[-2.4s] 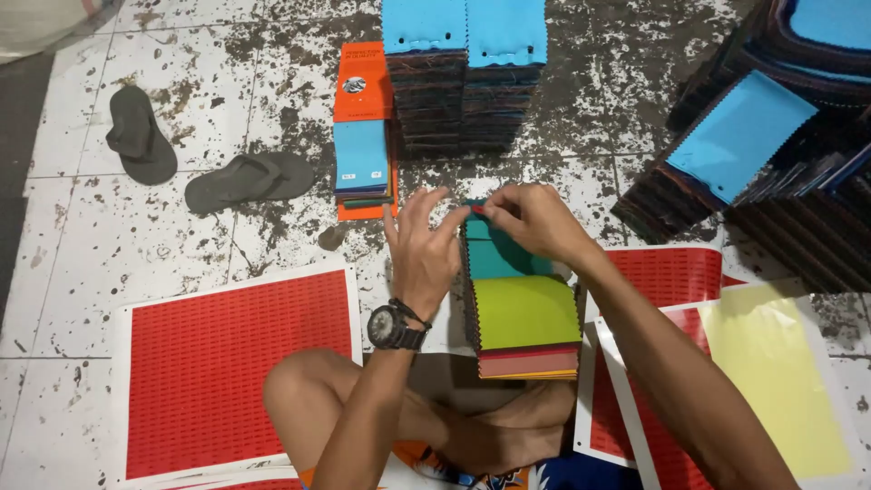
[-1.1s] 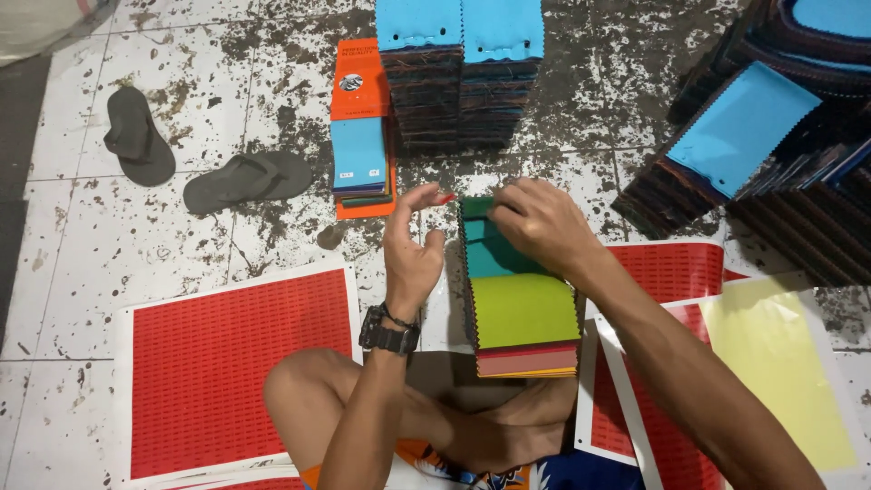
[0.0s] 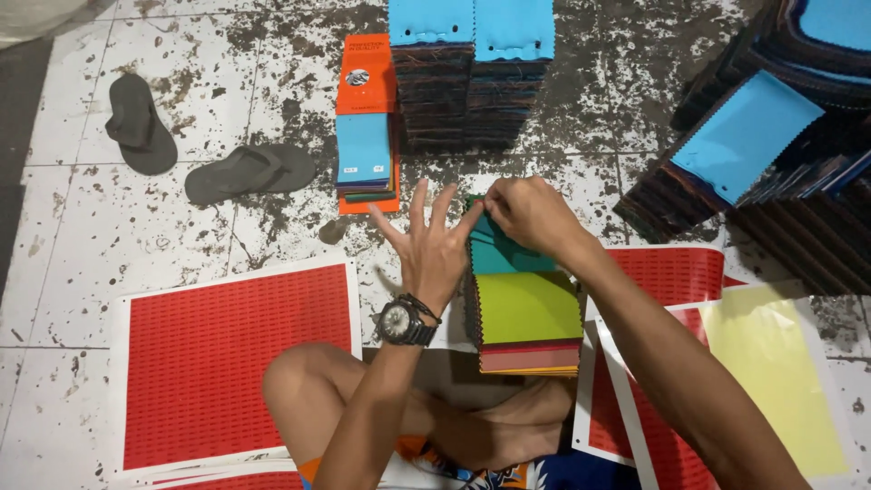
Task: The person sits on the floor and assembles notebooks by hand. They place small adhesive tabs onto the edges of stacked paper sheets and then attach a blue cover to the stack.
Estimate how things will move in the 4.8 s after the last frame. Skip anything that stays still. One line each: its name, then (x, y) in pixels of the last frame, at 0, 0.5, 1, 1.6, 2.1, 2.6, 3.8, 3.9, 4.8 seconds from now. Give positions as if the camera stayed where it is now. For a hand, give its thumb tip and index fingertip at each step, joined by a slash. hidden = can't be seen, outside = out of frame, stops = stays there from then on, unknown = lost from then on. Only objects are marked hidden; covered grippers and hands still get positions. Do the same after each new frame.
left hand: (453, 223)/(477, 214) (420, 228)/(436, 187) (457, 220)/(457, 177) (452, 215)/(460, 202) (477, 211)/(474, 194) (453, 212)/(454, 197) (447, 236)/(471, 211) (447, 237)/(474, 212) (467, 276)/(447, 248)
right hand: (491, 216)/(493, 215) (495, 203)/(506, 212) (493, 226)/(487, 222) (492, 216)/(490, 215) (505, 207)/(502, 184) (511, 222)/(515, 219) (520, 241)/(492, 203) (522, 228)/(500, 206) (571, 327)/(574, 298)

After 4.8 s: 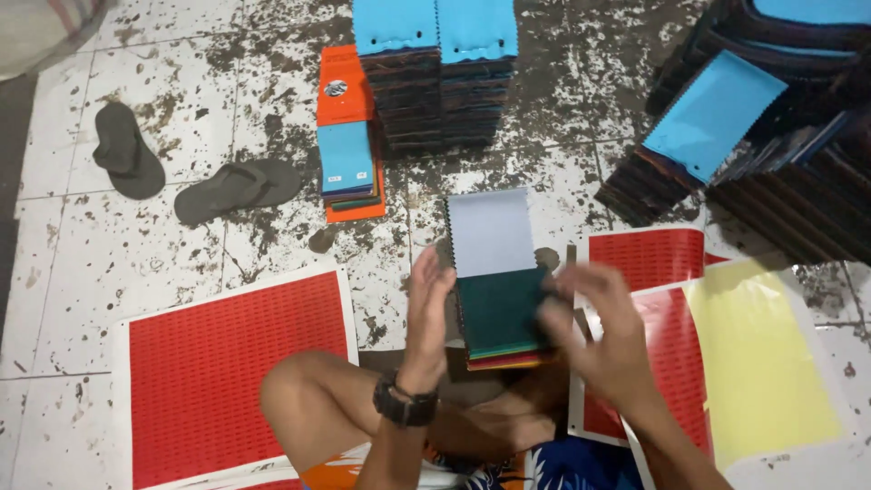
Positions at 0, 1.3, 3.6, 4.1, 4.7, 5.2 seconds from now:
partly peeled red sticker sheet: (648, 264) (648, 264) outside outside outside (683, 324)
curled red sticker sheet with white border: (667, 370) (669, 402) hidden hidden hidden hidden
left hand: (447, 270)/(429, 245) (618, 367)/(569, 328) outside/(679, 473) (722, 328)/(725, 277) (797, 338)/(758, 271) (595, 296)/(596, 251)
right hand: (548, 312)/(551, 284) (676, 396)/(705, 364) outside unknown

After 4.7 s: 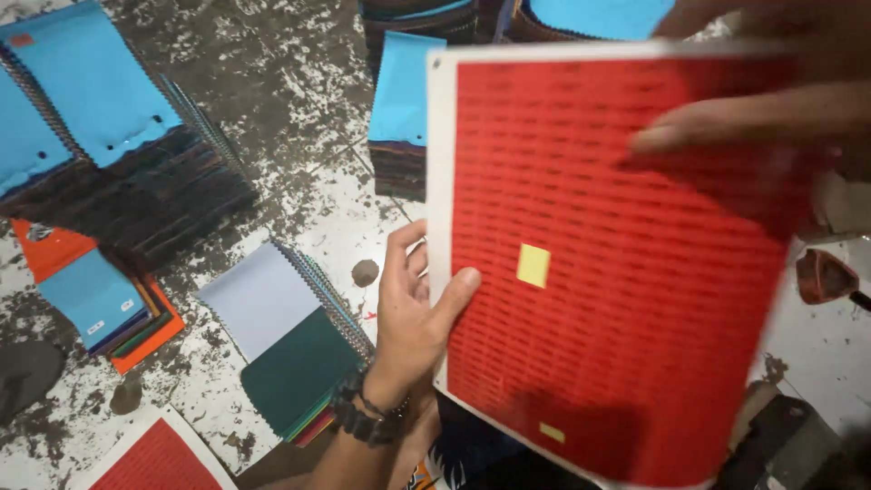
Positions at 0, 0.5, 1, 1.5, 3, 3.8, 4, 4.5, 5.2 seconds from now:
partly peeled red sticker sheet: (606, 259) (460, 279) (472, 275) (442, 292) stops
left hand: (472, 273)/(437, 227) (392, 292)/(367, 256) (496, 315)/(499, 291) (493, 345)/(474, 298) (495, 328)/(494, 280) (492, 314)/(495, 270) (499, 304)/(490, 260) (490, 287)/(473, 239) (491, 276)/(454, 234)
right hand: (643, 159)/(670, 133) (524, 279)/(527, 252) (505, 332)/(494, 306) (544, 326)/(539, 309) (516, 291)/(517, 288) (496, 295)/(505, 289) (506, 289)/(510, 284) (494, 290)/(502, 283) (509, 293)/(511, 271)

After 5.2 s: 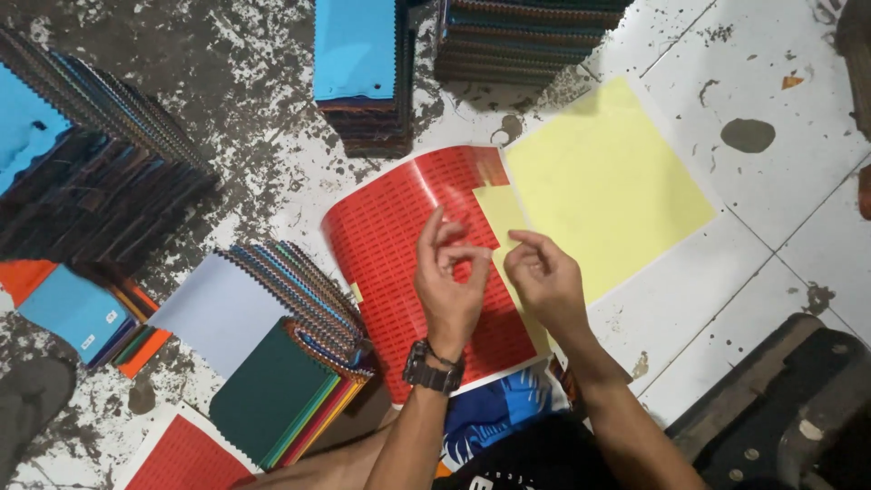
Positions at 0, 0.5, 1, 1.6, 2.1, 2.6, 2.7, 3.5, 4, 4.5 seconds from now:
small red sticker tab: hidden hidden hidden hidden hidden (113, 426) (139, 401) (177, 308) stops
small red sticker tab: hidden hidden hidden hidden hidden (11, 409) (25, 402) hidden hidden (134, 334)
left hand: (485, 252)/(435, 207) (473, 251)/(454, 202) (467, 242)/(419, 206) (469, 235)/(440, 183) (342, 311)/(339, 257) (1, 489)/(123, 408) (6, 481)/(129, 399) (189, 351)/(176, 324) (187, 354)/(165, 322) (154, 367)/(98, 344)
right hand: (510, 263)/(511, 236) (504, 241)/(506, 234) (501, 251)/(500, 229) (487, 240)/(493, 236) (404, 363)/(412, 322) (175, 384)/(158, 375) (174, 381)/(165, 375) (186, 313)/(196, 307) (201, 282)/(193, 281) (186, 296)/(200, 292)

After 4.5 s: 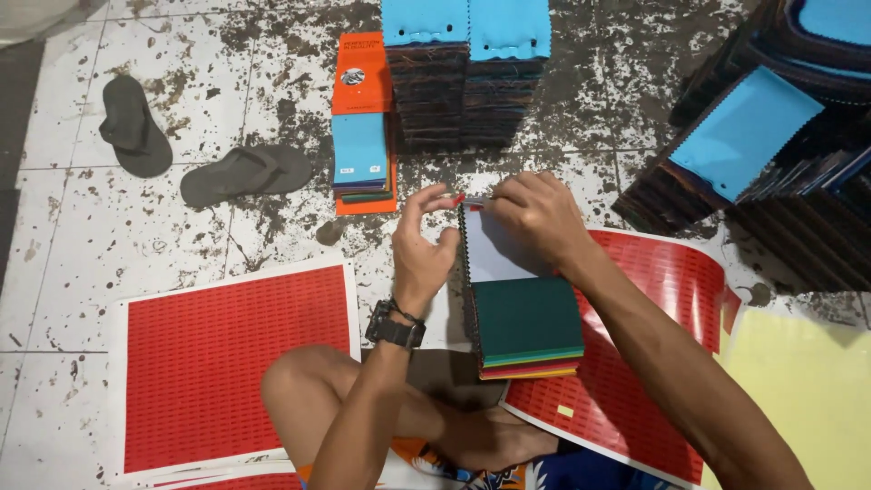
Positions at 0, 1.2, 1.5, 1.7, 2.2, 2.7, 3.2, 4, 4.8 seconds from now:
small red sticker tab: (459, 200) (484, 208) (480, 208) hidden hidden hidden hidden hidden hidden
small red sticker tab: hidden hidden hidden hidden hidden hidden (449, 207) (477, 210) hidden
left hand: (447, 230)/(442, 187) (454, 227)/(473, 216) (443, 225)/(463, 206) (435, 228)/(439, 182) (441, 226)/(455, 183) (448, 228)/(473, 213) (431, 216)/(430, 176) (447, 227)/(465, 216) (441, 214)/(450, 187)
right hand: (490, 204)/(498, 210) (493, 214)/(499, 204) (498, 207)/(500, 205) (499, 227)/(500, 225) (490, 214)/(488, 216) (496, 215)/(496, 200) (499, 214)/(506, 224) (488, 217)/(487, 218) (496, 205)/(507, 213)

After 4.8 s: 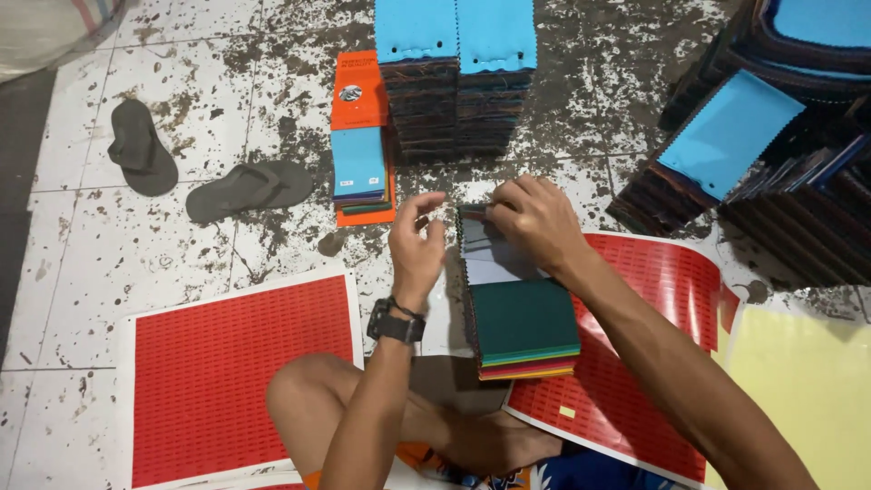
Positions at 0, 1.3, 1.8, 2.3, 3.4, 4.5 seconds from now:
left hand: (435, 220)/(443, 193) (449, 232)/(466, 223) (431, 227)/(450, 205) (444, 236)/(469, 232) (578, 327)/(592, 332) (693, 379)/(717, 345)
right hand: (488, 210)/(499, 217) (489, 219)/(489, 209) (497, 227)/(504, 228) (514, 264)/(494, 246) (649, 300)/(628, 273) (701, 359)/(707, 360)

